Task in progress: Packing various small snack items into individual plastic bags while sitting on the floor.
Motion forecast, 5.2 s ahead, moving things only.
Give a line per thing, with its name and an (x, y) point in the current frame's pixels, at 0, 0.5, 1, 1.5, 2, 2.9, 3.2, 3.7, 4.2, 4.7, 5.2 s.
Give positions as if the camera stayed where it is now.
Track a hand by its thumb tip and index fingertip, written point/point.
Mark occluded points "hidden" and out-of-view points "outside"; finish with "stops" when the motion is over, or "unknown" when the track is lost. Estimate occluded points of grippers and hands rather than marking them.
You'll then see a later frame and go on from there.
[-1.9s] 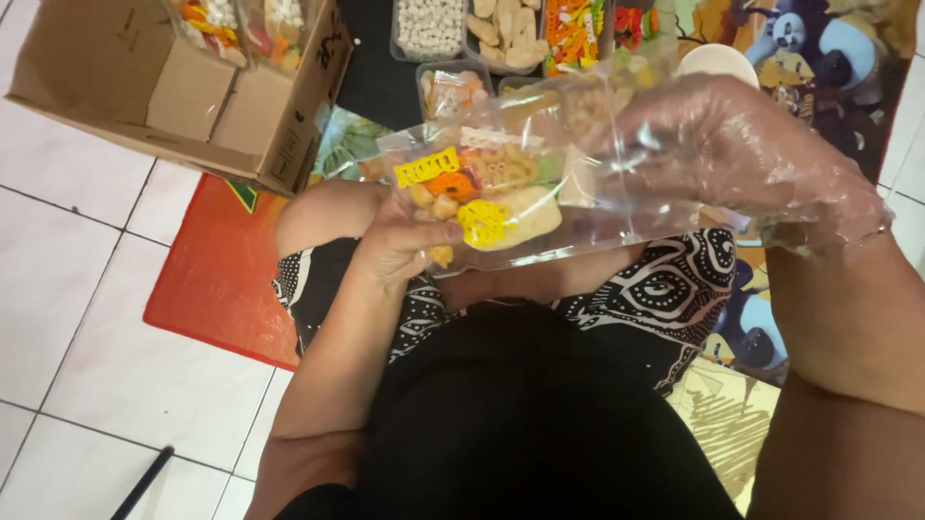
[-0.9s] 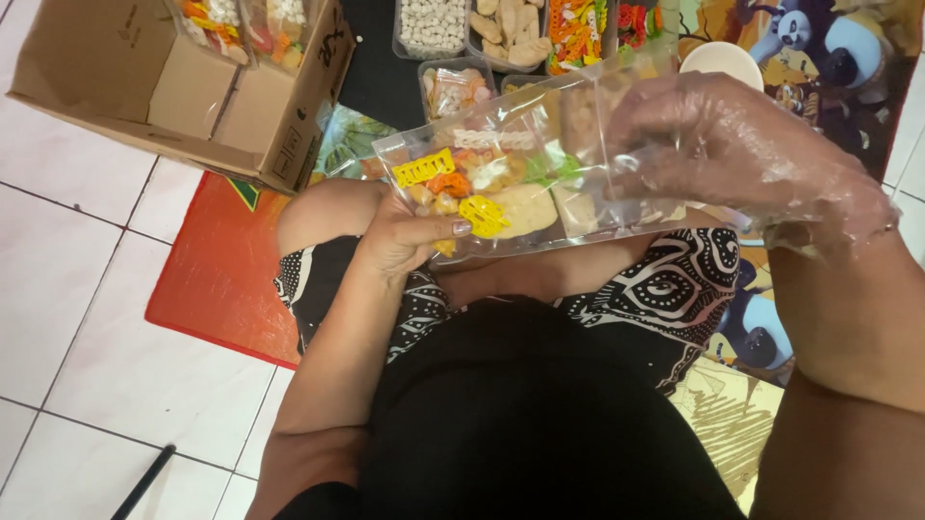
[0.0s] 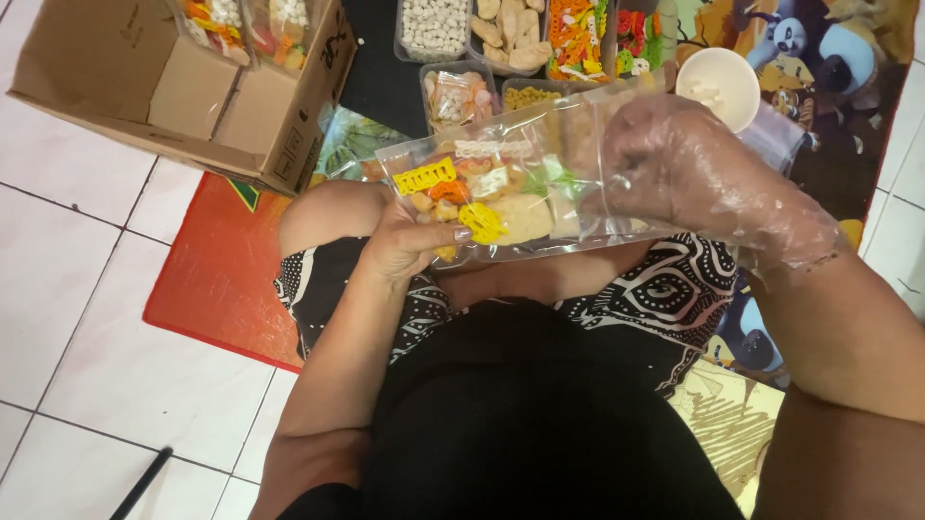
clear zip bag of mixed snacks: (526, 173) (529, 186) (527, 182) (526, 184) (507, 181) (515, 202) (515, 202) (523, 217) (522, 224) (529, 211) (525, 209)
left hand: (458, 240)/(462, 190) (463, 245)/(461, 180) (462, 241)/(462, 177) (462, 242)/(465, 191) (445, 240)/(440, 183) (467, 246)/(452, 201) (466, 241)/(453, 202) (471, 252)/(459, 199) (477, 249)/(469, 195) (466, 247)/(471, 208) (468, 246)/(470, 208)
right hand: (596, 212)/(624, 193) (582, 216)/(601, 197) (619, 212)/(606, 201) (622, 216)/(602, 199) (620, 202)/(600, 198) (582, 233)/(565, 220) (575, 225)/(566, 213) (567, 248)/(556, 247) (561, 241)/(542, 224) (594, 233)/(572, 231) (583, 219)/(552, 207)

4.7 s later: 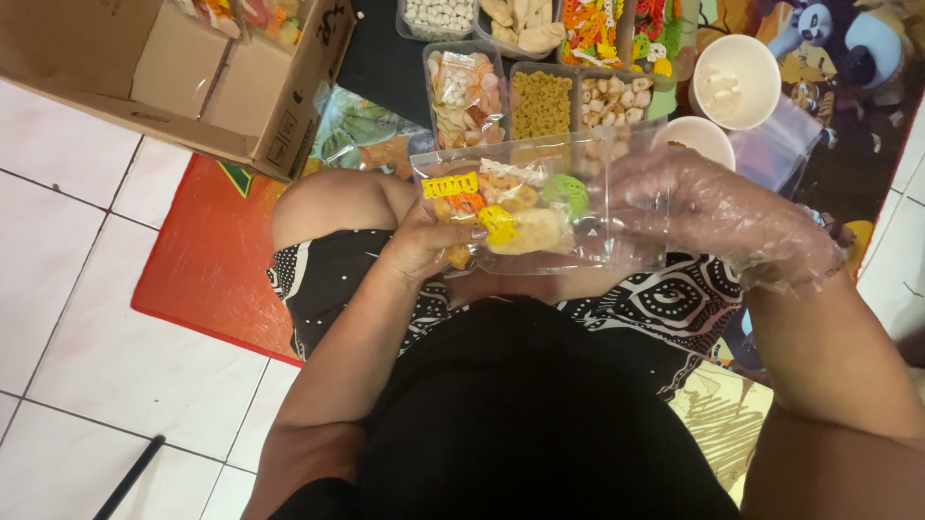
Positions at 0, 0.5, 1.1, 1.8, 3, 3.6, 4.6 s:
right hand: (612, 231)/(588, 227) (601, 216)/(567, 200) (616, 229)/(605, 208) (629, 233)/(587, 218) (630, 229)/(610, 203) (596, 196)/(599, 210) (600, 221)/(600, 206)

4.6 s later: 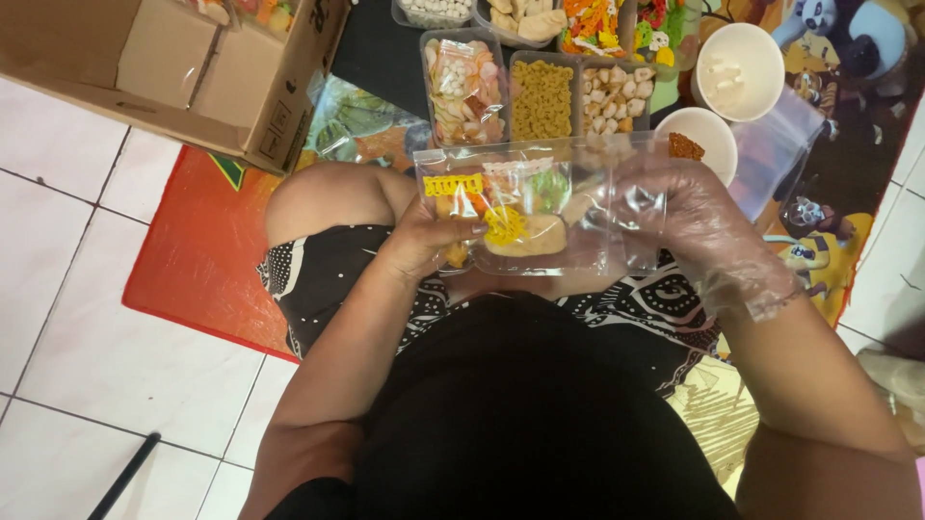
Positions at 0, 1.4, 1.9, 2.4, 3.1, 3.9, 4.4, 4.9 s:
clear zip bag of mixed snacks: (541, 207) (548, 228) (570, 271) (558, 231) (554, 241) (529, 198) (530, 204) (531, 212)
flat beige cracker piece: (581, 204) hidden hidden hidden hidden (630, 194) (583, 233) (567, 239)
left hand: (474, 231)/(479, 193) (477, 242)/(482, 199) (481, 264)/(500, 221) (482, 246)/(487, 206) (491, 257)/(493, 215) (469, 231)/(471, 188) (476, 238)/(470, 187) (479, 240)/(473, 180)
right hand: (603, 217)/(603, 202) (611, 214)/(593, 211) (544, 236)/(530, 189) (560, 222)/(567, 176) (560, 209)/(544, 178) (662, 206)/(681, 206) (624, 237)/(606, 207) (601, 246)/(572, 229)

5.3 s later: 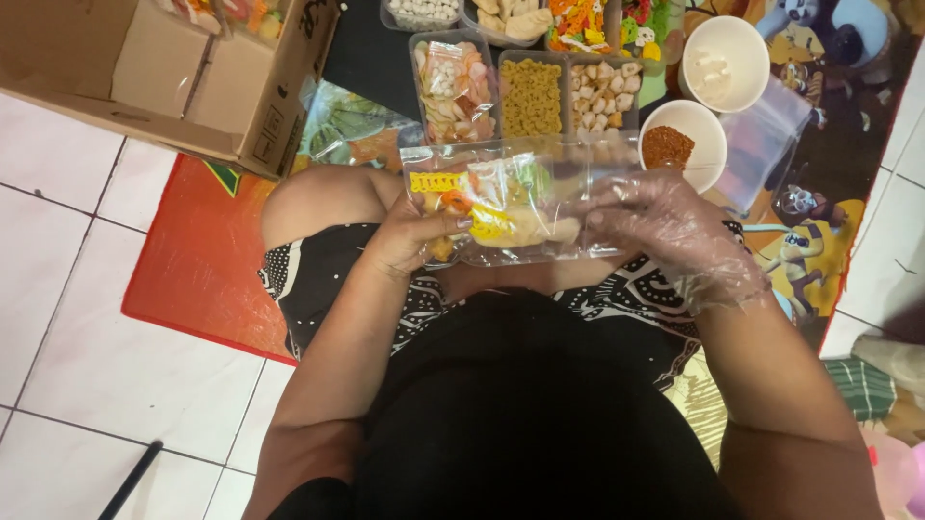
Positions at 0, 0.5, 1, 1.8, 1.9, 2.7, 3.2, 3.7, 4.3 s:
clear zip bag of mixed snacks: (520, 201) (521, 203) (513, 196) (349, 112) (353, 115) (379, 106) (379, 100) (386, 103) (383, 107)
flat beige cracker piece: (558, 230) (553, 240) (542, 234) (385, 167) (391, 170) (413, 149) (416, 138) (425, 142) (426, 142)
left hand: (465, 231)/(459, 185) (465, 233)/(460, 185) (456, 225)/(448, 183) (293, 181)/(286, 131) (295, 178)/(287, 132) (321, 160)/(308, 118) (322, 156)/(310, 118) (329, 163)/(318, 125) (330, 158)/(322, 133)
right hand: (593, 222)/(577, 214) (592, 226)/(566, 204) (581, 210)/(562, 215) (597, 54)/(594, 50) (549, 69)/(550, 57) (473, 68)/(489, 72) (468, 78)/(474, 90) (403, 44)/(421, 37) outside/(394, 15)

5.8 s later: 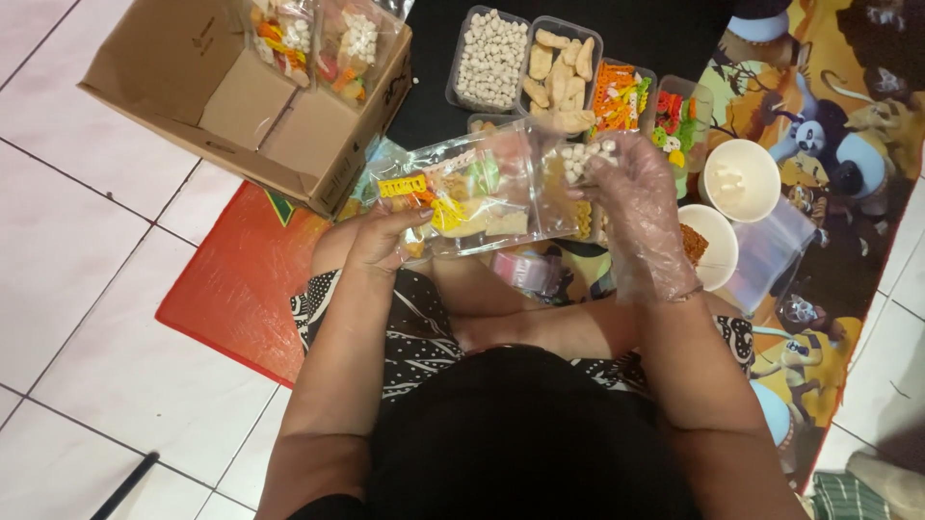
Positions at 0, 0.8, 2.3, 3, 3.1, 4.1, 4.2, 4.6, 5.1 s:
clear zip bag of mixed snacks: (477, 191) (473, 188) (478, 191) (479, 192) (479, 192) (473, 185) (471, 175) (464, 168) (460, 165)
flat beige cracker piece: (506, 222) (503, 223) (512, 227) (508, 230) (508, 228) (505, 225) (499, 217) (491, 212) (486, 207)
small packet of white puffs: (581, 159) (570, 164) (508, 181) (492, 186) (491, 185) (474, 183) (468, 180) (457, 174) (451, 169)
left hand: (427, 220)/(424, 195) (423, 220)/(420, 196) (433, 223)/(429, 200) (430, 221)/(428, 197) (430, 222)/(428, 197) (422, 218)/(427, 186) (418, 215)/(421, 182) (411, 210)/(405, 175) (407, 206)/(406, 178)
right hand: (591, 167)/(596, 143) (582, 174)/(588, 157) (533, 184)/(538, 151) (539, 190)/(534, 167) (540, 189)/(534, 166) (546, 164)/(536, 133) (559, 144)/(563, 123) (567, 222)/(566, 212) (516, 167)/(549, 166)

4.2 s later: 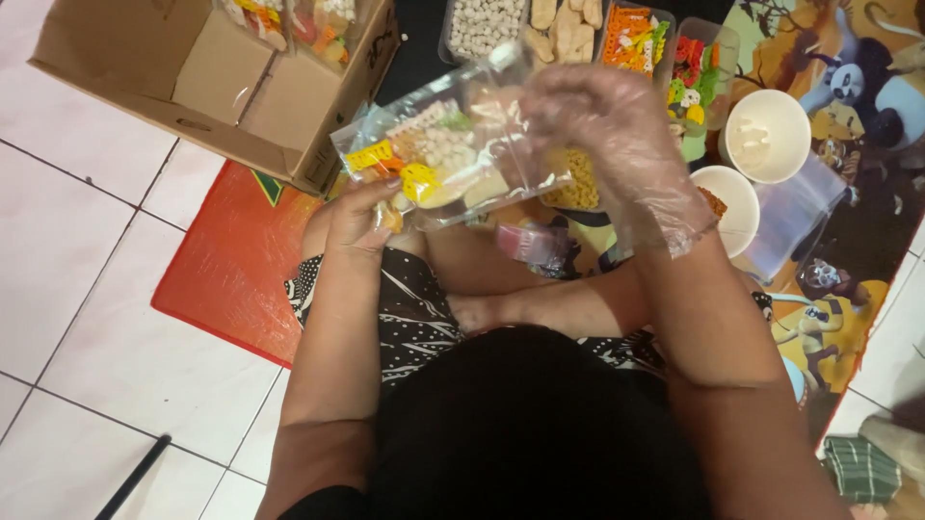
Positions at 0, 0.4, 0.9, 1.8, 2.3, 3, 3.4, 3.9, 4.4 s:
small packet of white puffs: (448, 150) (437, 143) (430, 138) (438, 147) stops
small packet of chili powder: hidden hidden hidden hidden hidden (533, 105) (537, 105) (551, 130) (561, 140)
left hand: (395, 191)/(398, 154) (389, 186)/(380, 147) (385, 182)/(381, 151) (392, 183)/(383, 172) (391, 182)/(382, 176) (387, 186)/(389, 165) stops
right hand: (540, 109)/(544, 84) (557, 192)/(557, 180) (501, 133)/(537, 130) (504, 137)/(511, 121) (497, 134)/(499, 109) (543, 107)/(554, 61) (562, 109)/(567, 88) (567, 130)/(577, 113) (574, 112)/(576, 105)

